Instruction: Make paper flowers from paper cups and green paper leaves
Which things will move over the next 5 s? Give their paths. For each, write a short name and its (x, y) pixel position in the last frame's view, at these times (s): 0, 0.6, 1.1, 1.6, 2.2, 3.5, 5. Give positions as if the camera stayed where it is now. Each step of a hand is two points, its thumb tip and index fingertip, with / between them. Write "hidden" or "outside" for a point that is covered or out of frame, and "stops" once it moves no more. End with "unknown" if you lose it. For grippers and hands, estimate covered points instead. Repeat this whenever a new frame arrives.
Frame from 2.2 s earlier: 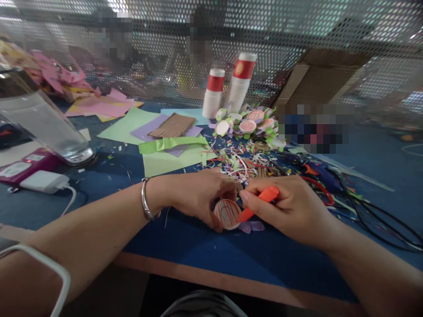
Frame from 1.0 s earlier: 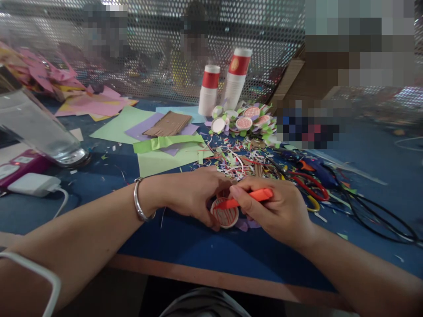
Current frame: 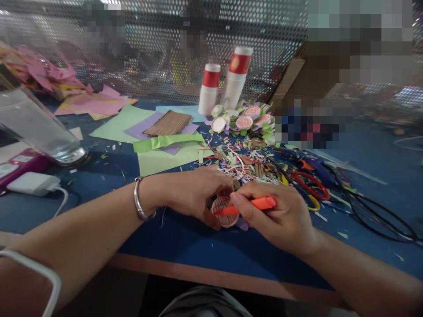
orange marker: (247, 207) (260, 197) (249, 210) (261, 198) (251, 212) (256, 212) (249, 198)
right hand: (232, 194)/(242, 219) (248, 185)/(260, 209) (234, 197)/(246, 224) (248, 185)/(264, 210) (235, 199)/(250, 224) (241, 199)/(258, 226) (235, 189)/(241, 208)

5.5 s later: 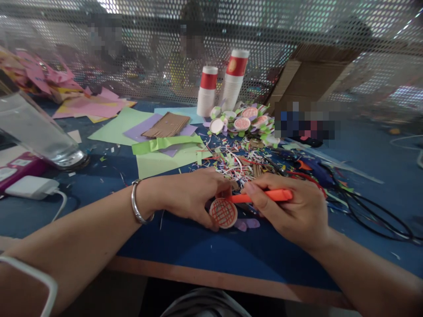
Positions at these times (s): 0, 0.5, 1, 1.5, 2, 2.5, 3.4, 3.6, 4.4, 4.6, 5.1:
orange marker: (260, 196) (261, 199) (269, 196) (263, 202) (260, 202) (266, 199) (277, 198) (271, 201) (258, 212) (255, 212) (251, 207)
right hand: (247, 184)/(256, 208) (245, 189)/(254, 211) (254, 183)/(265, 207) (247, 190)/(261, 214) (245, 190)/(260, 213) (251, 187)/(266, 211) (260, 183)/(268, 204) (253, 186)/(265, 209) (242, 200)/(252, 220) (237, 201)/(249, 222) (234, 196)/(245, 216)

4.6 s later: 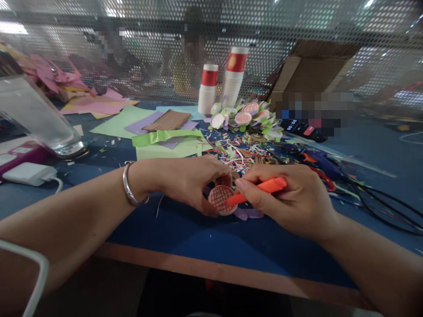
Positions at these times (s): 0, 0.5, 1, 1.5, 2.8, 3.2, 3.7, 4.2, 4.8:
paper cup flower with crosshatched center: (222, 200) (223, 200) (223, 200) (217, 177) (227, 169) (237, 155) (229, 135) (231, 155) (237, 152)
orange marker: (256, 191) (252, 186) (279, 170) (254, 170) hidden hidden (260, 178) stops
left hand: (217, 215)/(222, 194) (215, 213)/(222, 194) (215, 215)/(225, 190) (212, 191)/(222, 168) (211, 178)/(240, 163) (232, 171)/(237, 113) (240, 136)/(230, 135) (232, 156)/(232, 133) (245, 151)/(236, 127)
right hand: (237, 182)/(251, 205) (234, 177)/(246, 199) (263, 158)/(262, 175) (249, 170)/(246, 171) (234, 173)/(239, 177) (243, 164)/(246, 166) (247, 156)/(249, 161) (250, 148)/(253, 144) (244, 156)/(250, 158)

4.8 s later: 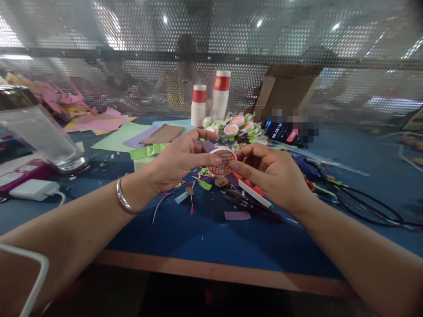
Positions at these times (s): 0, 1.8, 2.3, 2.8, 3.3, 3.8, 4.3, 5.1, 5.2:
paper cup flower with crosshatched center: (221, 161) (205, 148) (208, 148) (210, 155) (211, 159) stops
blue hot glue gun: (307, 166) (327, 149) (313, 143) (287, 153) (287, 156) stops
left hand: (226, 160)/(220, 140) (206, 144)/(202, 146) (202, 150)/(199, 151) (206, 157)/(205, 157) (209, 159)/(210, 160) (211, 157)/(211, 161) stops
right hand: (226, 164)/(233, 166) (309, 144)/(315, 150) (295, 127)/(294, 139) (266, 167)/(280, 192) (265, 170)/(264, 186) (266, 171)/(251, 175) (266, 168)/(255, 177) (267, 173)/(255, 175) (267, 171)/(258, 178)

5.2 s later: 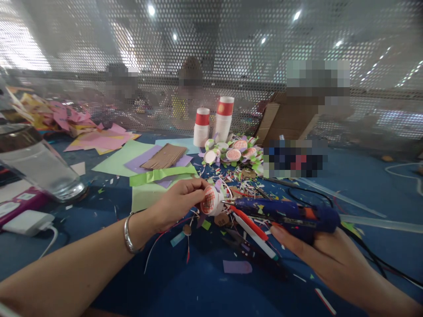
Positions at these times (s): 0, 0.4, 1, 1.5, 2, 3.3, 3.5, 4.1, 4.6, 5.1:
paper cup flower with crosshatched center: (211, 201) (211, 199) (209, 189) (211, 191) (212, 193) (211, 193) (212, 193) (212, 192) (207, 185) (206, 186)
blue hot glue gun: (295, 216) (295, 217) (302, 228) (297, 229) (294, 231) (292, 232) (292, 231) (294, 204) (306, 200) (300, 206)
left hand: (211, 197)/(210, 201) (210, 196)/(209, 200) (209, 191)/(204, 193) (210, 194)/(206, 194) (213, 195)/(207, 197) (213, 197)/(210, 198) (212, 195)/(209, 198) (209, 196)/(207, 196) (205, 185)/(205, 191) (202, 185)/(197, 190)
right hand: (271, 227)/(261, 228) (273, 228)/(261, 228) (277, 231)/(276, 239) (275, 235)/(275, 243) (278, 236)/(272, 232) (278, 236)/(274, 234) (281, 238)/(273, 235) (274, 213)/(283, 230) (285, 192)/(298, 212) (287, 193)/(300, 211)

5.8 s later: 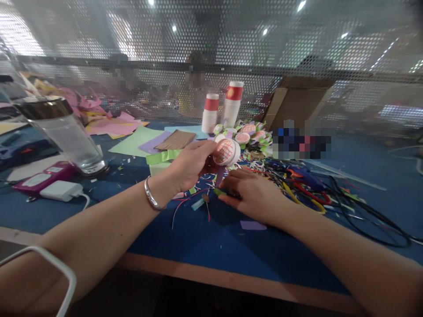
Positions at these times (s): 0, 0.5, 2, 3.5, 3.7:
paper cup flower with crosshatched center: (226, 152) (226, 154) (229, 163) (236, 173) (237, 172)
left hand: (220, 149)/(217, 156) (221, 151)/(220, 157) (226, 158)/(224, 164) (229, 166)/(231, 168) (231, 167)/(231, 168)
right hand: (221, 195)/(223, 192) (224, 192)/(227, 197) (234, 200)/(231, 203) (250, 163)/(255, 167) (250, 166)/(255, 166)

